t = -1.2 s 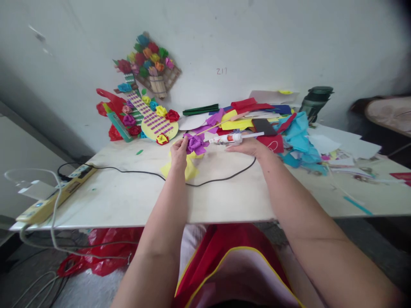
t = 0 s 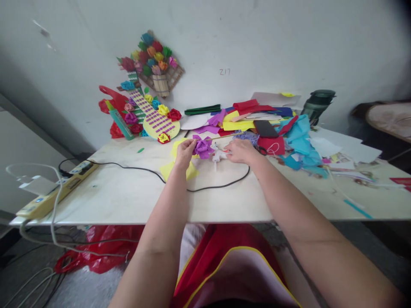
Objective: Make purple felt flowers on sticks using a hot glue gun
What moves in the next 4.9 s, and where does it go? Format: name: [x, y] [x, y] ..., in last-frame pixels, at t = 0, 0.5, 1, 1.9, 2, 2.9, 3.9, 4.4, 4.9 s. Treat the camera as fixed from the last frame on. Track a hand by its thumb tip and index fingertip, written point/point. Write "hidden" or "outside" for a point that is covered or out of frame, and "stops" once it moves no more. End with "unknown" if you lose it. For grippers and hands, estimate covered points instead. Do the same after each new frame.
purple flower: [204, 147] [209, 152] stops
thin wooden stick: [213, 140] [215, 144] [214, 147] [214, 149] [214, 149] [216, 146] [217, 147] stops
left hand: [200, 139]/[199, 144] [208, 143]/[206, 147] [208, 144]/[206, 149] [210, 155]/[206, 149] stops
right hand: [227, 154]/[224, 152] [222, 147]/[218, 144] [219, 149]/[211, 145] [218, 151]/[211, 147] [218, 151]/[211, 147] [225, 147]/[226, 152] [226, 148]/[230, 153] [226, 147]/[230, 152] [227, 146]/[229, 150]

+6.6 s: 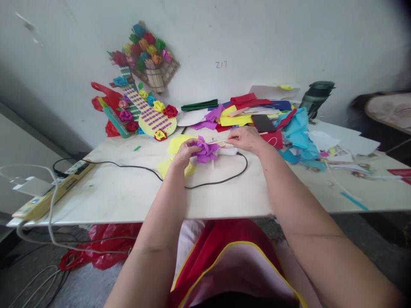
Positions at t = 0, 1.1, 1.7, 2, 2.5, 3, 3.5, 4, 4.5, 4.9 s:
purple flower: [206, 151] [210, 145] [211, 146] [208, 146] [211, 154] [212, 153] [212, 145] [213, 144] [214, 145] [213, 149]
thin wooden stick: [222, 141] [218, 128] [221, 126] [216, 131] [214, 131] [217, 133] [224, 123] [225, 122] [225, 122] [218, 127]
left hand: [203, 150]/[201, 144] [205, 145]/[197, 140] [200, 145]/[202, 139] [200, 144]/[198, 139] [206, 147]/[205, 142] [201, 144]/[203, 140] [200, 144]/[197, 137] [201, 143]/[195, 137] [202, 142]/[202, 140] [205, 143]/[203, 138]
right hand: [227, 141]/[228, 143] [217, 137]/[221, 141] [219, 137]/[222, 140] [218, 140]/[222, 143] [214, 140]/[220, 146] [217, 144]/[221, 146] [221, 136]/[226, 138] [221, 136]/[227, 137] [221, 135]/[227, 137] [217, 140]/[222, 142]

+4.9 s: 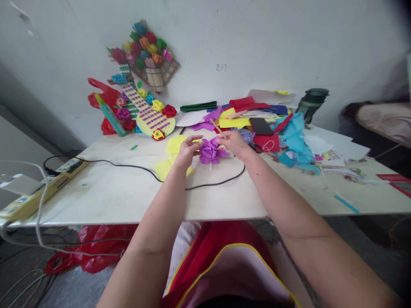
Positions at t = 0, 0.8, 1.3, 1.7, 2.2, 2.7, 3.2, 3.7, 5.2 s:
purple flower: [211, 151] [201, 153] [201, 155] [202, 158] stops
thin wooden stick: [218, 128] [210, 133] [204, 142] [203, 142] [204, 144] stops
left hand: [204, 144]/[202, 139] [200, 142]/[195, 144] [201, 144]/[198, 145] [203, 146]/[201, 146] [205, 147]/[202, 149] [203, 148]/[200, 151] [201, 146]/[199, 150] [202, 146]/[200, 150] [207, 147]/[203, 152]
right hand: [216, 141]/[221, 143] [213, 137]/[216, 142] [208, 144]/[205, 145] [209, 147]/[203, 143] [209, 148]/[202, 144] [208, 149]/[201, 146] [209, 149]/[202, 145] [208, 148]/[202, 145] [207, 146]/[204, 147]

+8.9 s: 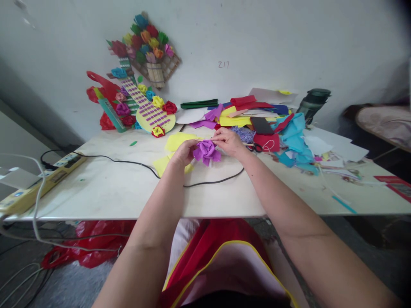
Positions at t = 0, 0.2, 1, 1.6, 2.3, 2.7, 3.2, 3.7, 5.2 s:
purple flower: [207, 151] [206, 151] [207, 151] [208, 150] [208, 149] [207, 149] [205, 146] [196, 140] [197, 141]
white hot glue gun: hidden hidden hidden hidden hidden hidden [216, 152] [215, 149] [227, 131]
thin wooden stick: [207, 140] [207, 140] [206, 139] [208, 139] [209, 139] [208, 139] [207, 137] [206, 129] [204, 133]
left hand: [200, 143]/[202, 143] [200, 144]/[202, 143] [197, 141]/[200, 141] [202, 143]/[202, 143] [205, 139]/[202, 146] [205, 139]/[201, 146] [201, 135]/[199, 144] [193, 131]/[191, 141] [193, 133]/[191, 142]
right hand: [213, 141]/[208, 142] [213, 141]/[208, 142] [213, 140]/[210, 141] [214, 140]/[210, 141] [214, 140]/[211, 142] [213, 140]/[210, 141] [215, 138]/[210, 136] [224, 150]/[220, 142] [221, 143]/[228, 142]

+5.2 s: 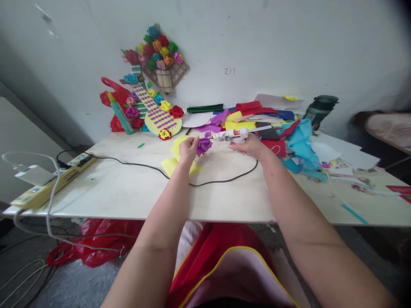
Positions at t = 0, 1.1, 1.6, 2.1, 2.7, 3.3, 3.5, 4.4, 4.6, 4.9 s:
purple flower: [204, 145] [206, 146] [206, 146] [206, 146] [206, 146] [197, 142] [197, 142] [204, 145] [207, 148] [209, 151]
white hot glue gun: [234, 136] [228, 138] [227, 138] [228, 138] [232, 137] [231, 143] [232, 146] [222, 153] stops
thin wooden stick: [211, 137] [207, 140] [207, 140] [207, 140] [208, 139] [212, 129] [212, 128] [215, 138] [216, 141] [216, 145]
left hand: [200, 137]/[197, 146] [202, 137]/[198, 148] [202, 138]/[199, 147] [203, 137]/[198, 148] [202, 137]/[197, 148] [192, 134]/[192, 142] [193, 133]/[192, 142] [202, 137]/[199, 143] [206, 140]/[204, 146] [209, 143]/[204, 148]
right hand: [227, 147]/[234, 146] [225, 148]/[224, 144] [225, 148]/[224, 144] [225, 148]/[224, 143] [226, 146]/[225, 140] [231, 151]/[231, 146] [232, 152]/[229, 146] [224, 141]/[225, 137] [222, 143]/[223, 138] [221, 146]/[215, 142]

